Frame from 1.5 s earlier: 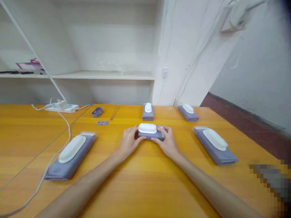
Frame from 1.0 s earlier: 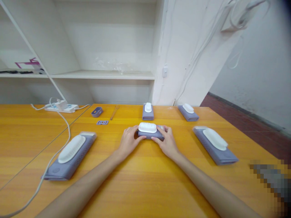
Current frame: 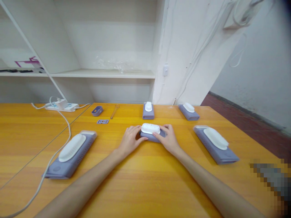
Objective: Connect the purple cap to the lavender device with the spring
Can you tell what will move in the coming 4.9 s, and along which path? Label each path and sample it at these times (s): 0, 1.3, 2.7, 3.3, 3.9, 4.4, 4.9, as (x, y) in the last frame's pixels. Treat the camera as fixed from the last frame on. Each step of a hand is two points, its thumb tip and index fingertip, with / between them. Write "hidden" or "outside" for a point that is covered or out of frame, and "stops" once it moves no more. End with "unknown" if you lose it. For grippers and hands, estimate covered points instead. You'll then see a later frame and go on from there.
lavender device with white oval top: (151, 132) (152, 132) (151, 134) (150, 135) (149, 136) stops
left hand: (147, 139)/(144, 129) (147, 138)/(146, 129) (149, 141)/(147, 127) (146, 136)/(146, 127) (147, 137)/(147, 130) (141, 140)/(146, 130) (143, 145)/(146, 134)
right hand: (154, 133)/(156, 127) (155, 132)/(157, 127) (153, 136)/(154, 128) (154, 135)/(153, 130) (152, 137)/(152, 131) (154, 136)/(153, 131) (152, 140)/(153, 132)

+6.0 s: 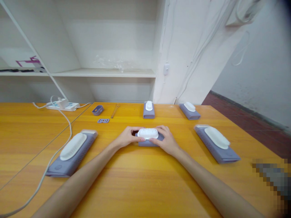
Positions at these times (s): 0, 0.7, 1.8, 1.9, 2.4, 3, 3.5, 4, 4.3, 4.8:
lavender device with white oval top: (149, 136) (151, 132) (153, 130) (153, 130) (152, 130) (155, 127) (153, 125) (154, 122) stops
metal coil spring: (115, 110) (115, 110) (115, 110) (115, 110) (115, 110) (115, 110) (119, 114) (165, 126) (163, 134) (165, 133)
small flat purple plate: (104, 121) (104, 121) (104, 121) (104, 121) (104, 121) (104, 121) (104, 121) (104, 121) (104, 121) (117, 122)
left hand: (145, 141)/(147, 130) (150, 140)/(147, 125) (148, 138)/(146, 129) (147, 137)/(146, 129) (137, 125)/(139, 123) (123, 119)/(120, 118) (122, 118)/(123, 118) (156, 146)/(155, 146) (137, 123)/(135, 124) (125, 120)/(121, 118)
right hand: (151, 139)/(152, 131) (153, 134)/(155, 128) (152, 137)/(157, 125) (152, 136)/(157, 125) (153, 134)/(158, 124) (156, 131)/(163, 123) (159, 130)/(161, 133) (163, 129)/(163, 122) (163, 127)/(164, 124) (157, 133)/(156, 129)

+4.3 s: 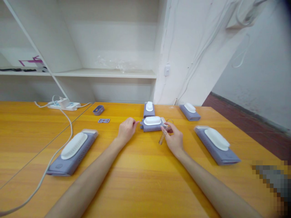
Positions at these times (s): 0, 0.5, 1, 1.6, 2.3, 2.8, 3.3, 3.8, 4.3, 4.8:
metal coil spring: (164, 134) (166, 134) (159, 135) (161, 134) (170, 131) (167, 133) (165, 136) stops
small flat purple plate: (104, 121) (117, 122) (130, 123) (143, 133) (151, 138) (150, 136) stops
left hand: (137, 123)/(136, 125) (126, 120)/(121, 118) (134, 126)/(131, 127) (140, 137)/(145, 132) (150, 135)/(148, 132) (151, 135)/(149, 131) stops
right hand: (163, 128)/(164, 124) (157, 134)/(156, 129) (152, 140)/(151, 139) (154, 135)/(155, 135) (156, 133)/(156, 133) (153, 136)/(153, 132) stops

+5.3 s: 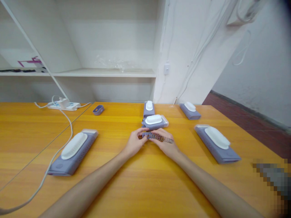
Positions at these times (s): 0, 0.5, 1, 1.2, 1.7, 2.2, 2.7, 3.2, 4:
metal coil spring: (161, 138) (163, 137) (160, 131) (158, 140) (162, 132) (163, 131) (164, 135) (160, 133) (161, 136)

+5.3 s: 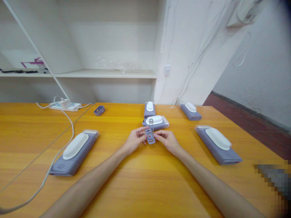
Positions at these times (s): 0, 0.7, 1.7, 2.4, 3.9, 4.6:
metal coil spring: (151, 127) (153, 130) (157, 132) (162, 128) (159, 131) (152, 126)
right hand: (155, 135)/(153, 137) (154, 137)/(154, 138) (154, 137)/(155, 133) (153, 137)/(152, 131) (150, 140)/(150, 135) (153, 137)/(153, 132)

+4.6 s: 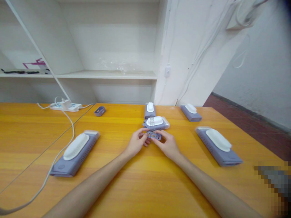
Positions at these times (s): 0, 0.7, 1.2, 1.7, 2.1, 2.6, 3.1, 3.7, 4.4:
metal coil spring: (152, 127) (157, 122) (155, 122) (154, 122) (155, 122) (155, 123) (156, 123) (154, 125) (152, 128)
small flat purple plate: (154, 136) (155, 135) (155, 136) (155, 136) (155, 136) (155, 137) (155, 136) (159, 135) (163, 127)
purple cap: (100, 111) (100, 111) (102, 110) (107, 111) (109, 110) (118, 111) (137, 127) (142, 134) (143, 135)
left hand: (149, 134)/(150, 131) (118, 116)/(111, 111) (114, 115)/(106, 113) (114, 115)/(111, 115) (117, 115)/(112, 111) (119, 117)/(116, 114) (136, 132)/(132, 133) (140, 140)/(141, 129) (138, 131)/(140, 126)
right hand: (154, 138)/(153, 133) (155, 138)/(154, 133) (155, 139)/(154, 134) (154, 139)/(154, 134) (155, 139)/(154, 135) (155, 139)/(154, 134) (155, 139)/(154, 134) (156, 136)/(159, 133) (161, 133)/(167, 122)

